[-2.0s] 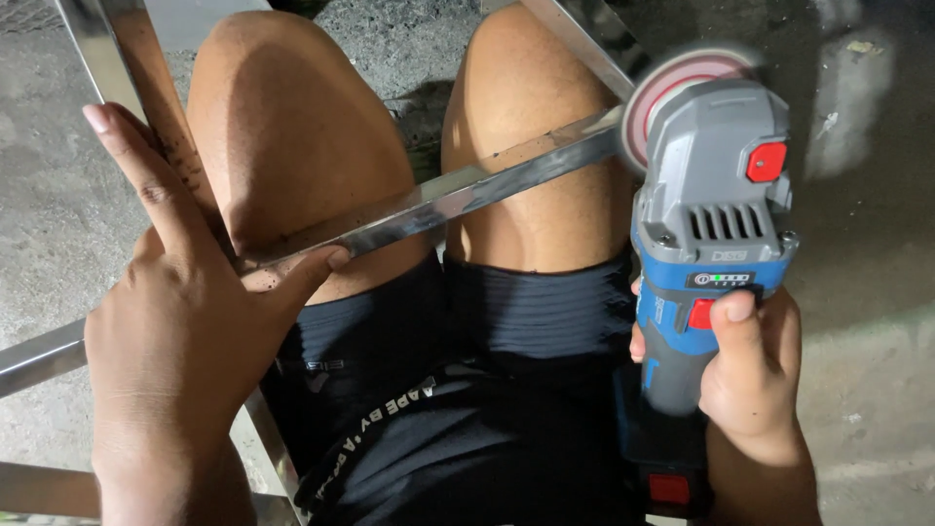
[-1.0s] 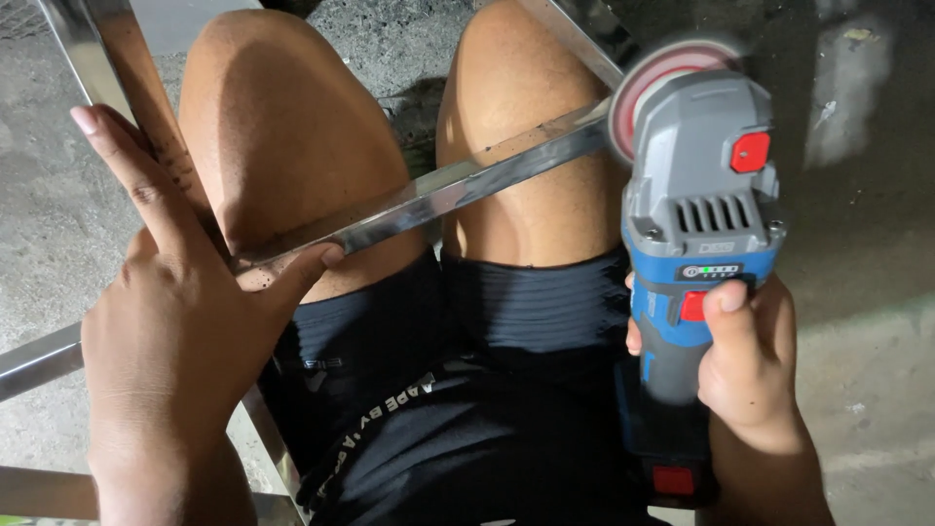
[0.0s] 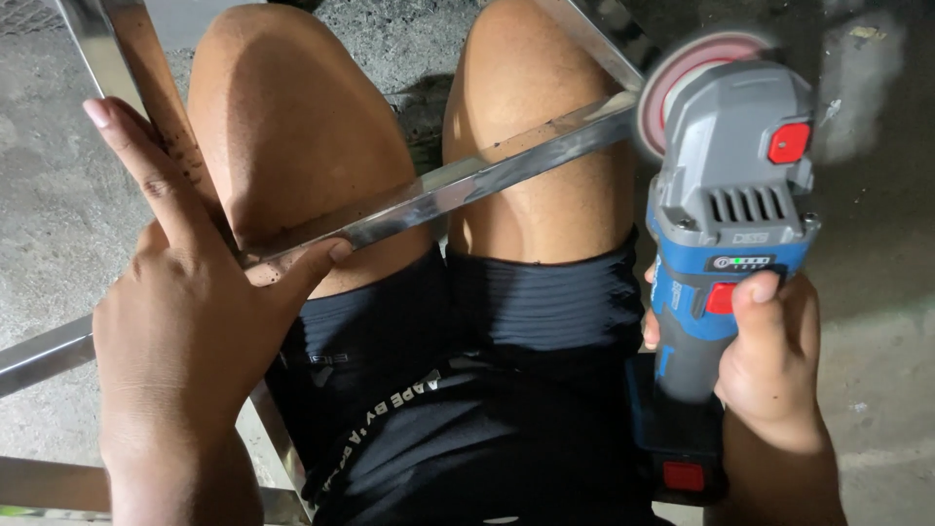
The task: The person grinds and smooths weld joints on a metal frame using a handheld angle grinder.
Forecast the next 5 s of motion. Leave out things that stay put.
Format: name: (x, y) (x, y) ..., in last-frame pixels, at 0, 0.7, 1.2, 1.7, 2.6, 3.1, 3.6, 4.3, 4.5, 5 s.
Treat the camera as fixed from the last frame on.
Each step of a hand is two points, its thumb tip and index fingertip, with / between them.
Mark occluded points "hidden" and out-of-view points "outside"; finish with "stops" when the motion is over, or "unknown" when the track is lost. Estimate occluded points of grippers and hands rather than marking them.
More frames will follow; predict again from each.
blue and gray cordless angle grinder: (728, 243) (714, 258) (731, 253) (677, 262) (688, 260) (712, 255) (693, 253) (689, 256) (679, 260) (728, 245)
left hand: (336, 226)/(94, 125) (341, 228)/(94, 124) (346, 226)/(97, 123) (352, 224)/(104, 117) (354, 222)/(112, 111) (353, 223)/(108, 115) (350, 221)/(111, 113) stops
right hand: (754, 277)/(693, 236) (735, 299)/(683, 244) (756, 292)/(703, 241) (700, 298)/(657, 244) (718, 297)/(659, 259) (734, 292)/(679, 255) (718, 287)/(658, 261) (713, 290)/(659, 254) (703, 295)/(652, 255) (754, 284)/(692, 246)

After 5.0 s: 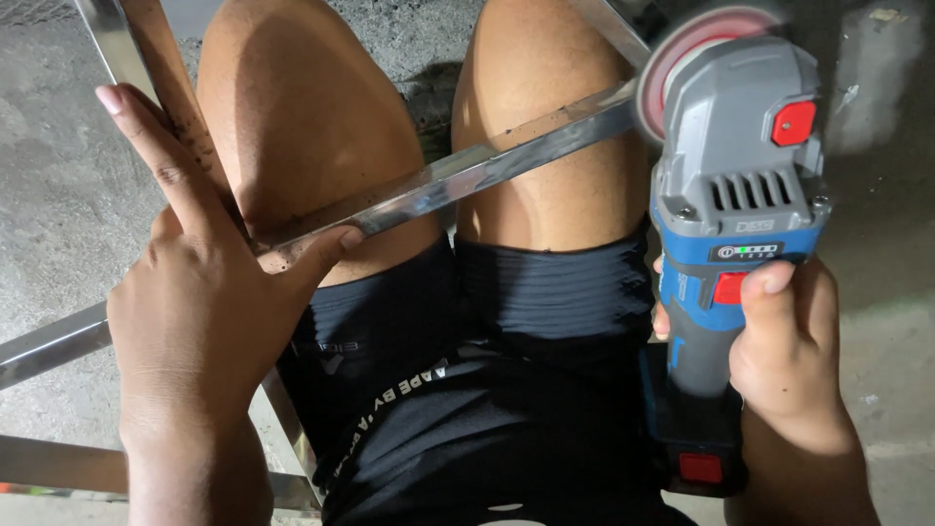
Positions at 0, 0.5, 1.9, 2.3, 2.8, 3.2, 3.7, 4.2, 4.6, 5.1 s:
blue and gray cordless angle grinder: (735, 229) (699, 244) (754, 227) (719, 238) (748, 223) (753, 222) (732, 230) (741, 229) (723, 233) (797, 227)
right hand: (762, 268)/(697, 232) (728, 279)/(670, 243) (793, 266)/(721, 214) (784, 267)/(712, 228) (801, 254)/(723, 208) (789, 258)/(713, 216) (767, 266)/(693, 230) (771, 264)/(707, 224) (758, 269)/(684, 242) (838, 268)/(762, 203)

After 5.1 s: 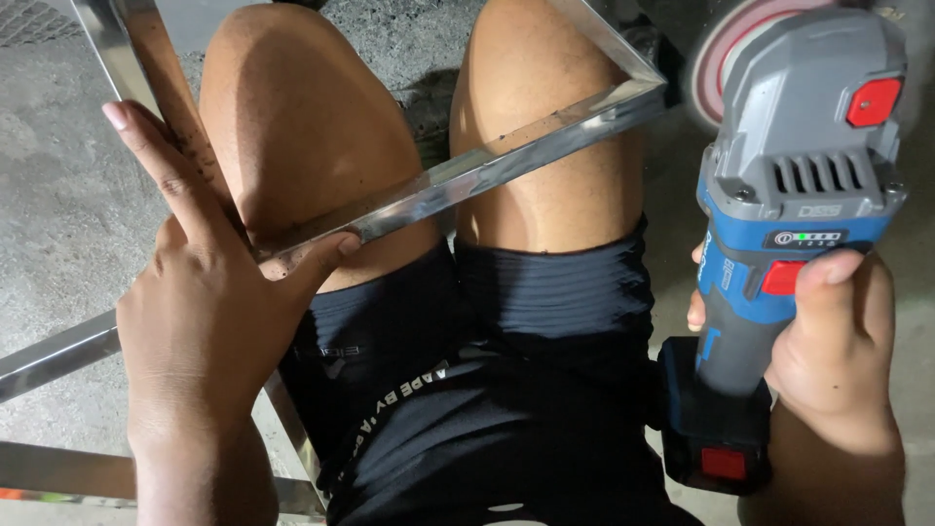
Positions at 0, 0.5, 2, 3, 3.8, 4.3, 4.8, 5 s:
blue and gray cordless angle grinder: (792, 216) (756, 226) (749, 215) (727, 221) (730, 220) (699, 238) (734, 225) (709, 237)
right hand: (834, 256)/(757, 193) (786, 266)/(725, 223) (780, 256)/(715, 207) (770, 259)/(692, 225) (770, 260)/(698, 219) (725, 272)/(671, 244) (762, 264)/(698, 226) (735, 274)/(681, 236)

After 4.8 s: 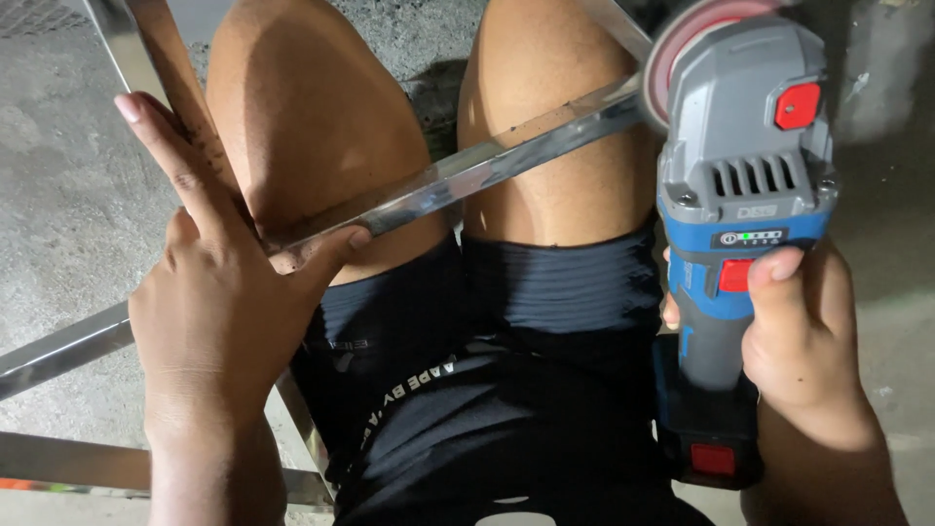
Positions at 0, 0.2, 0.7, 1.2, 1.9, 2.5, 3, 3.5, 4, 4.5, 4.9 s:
blue and gray cordless angle grinder: (742, 216) (717, 228) (736, 220) (710, 234) (711, 238) (731, 229) (739, 219) (766, 213) (768, 209) (725, 227) (762, 214)
right hand: (771, 255)/(705, 217) (744, 265)/(687, 228) (767, 259)/(697, 225) (750, 268)/(681, 242) (742, 274)/(687, 232) (757, 270)/(703, 225) (773, 259)/(705, 218) (800, 252)/(734, 205) (798, 249)/(730, 203) (751, 263)/(697, 219) (789, 255)/(728, 209)

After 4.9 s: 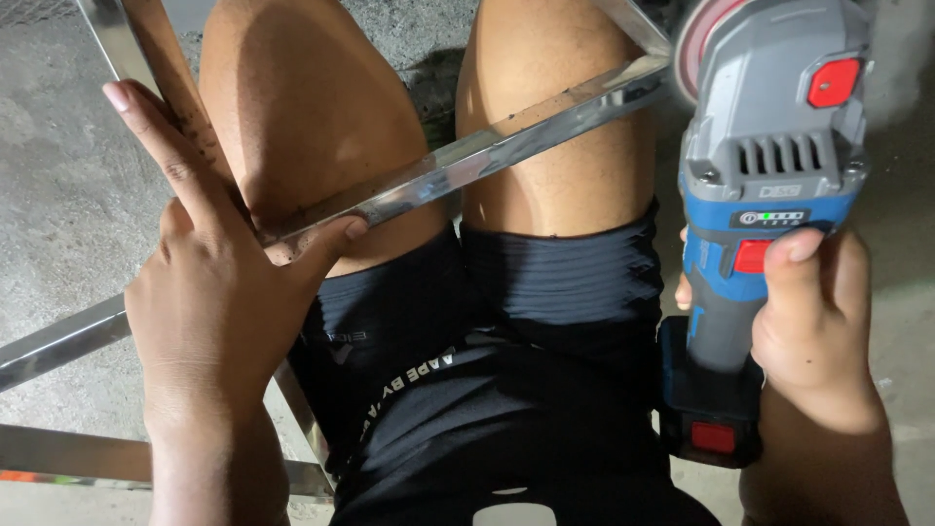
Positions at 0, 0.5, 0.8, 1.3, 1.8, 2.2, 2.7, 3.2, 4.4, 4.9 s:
blue and gray cordless angle grinder: (765, 197) (737, 207) (758, 203) (744, 207) (774, 203) (765, 212) (740, 232) (764, 222) (718, 244) (700, 247)
right hand: (794, 238)/(730, 193) (771, 247)/(698, 208) (785, 241)/(721, 202) (778, 243)/(710, 207) (798, 242)/(742, 198) (802, 251)/(727, 203) (762, 271)/(720, 224) (794, 263)/(736, 214) (744, 279)/(696, 232) (724, 281)/(679, 251)

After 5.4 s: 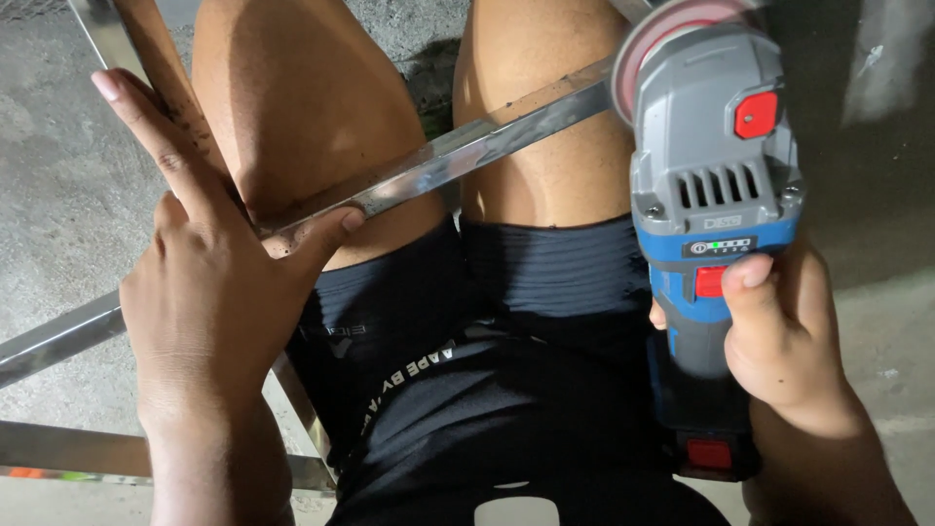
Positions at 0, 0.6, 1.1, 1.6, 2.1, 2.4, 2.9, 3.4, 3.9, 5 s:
blue and gray cordless angle grinder: (713, 225) (740, 210) (708, 229) (718, 223) (717, 215) (695, 227) (714, 216) (725, 213) (703, 228) (704, 232)
right hand: (737, 261)/(686, 233) (767, 251)/(705, 211) (741, 265)/(678, 235) (739, 263)/(698, 232) (750, 253)/(681, 245) (720, 265)/(678, 236) (731, 256)/(699, 217) (751, 251)/(696, 220) (732, 263)/(679, 233) (731, 266)/(682, 234)

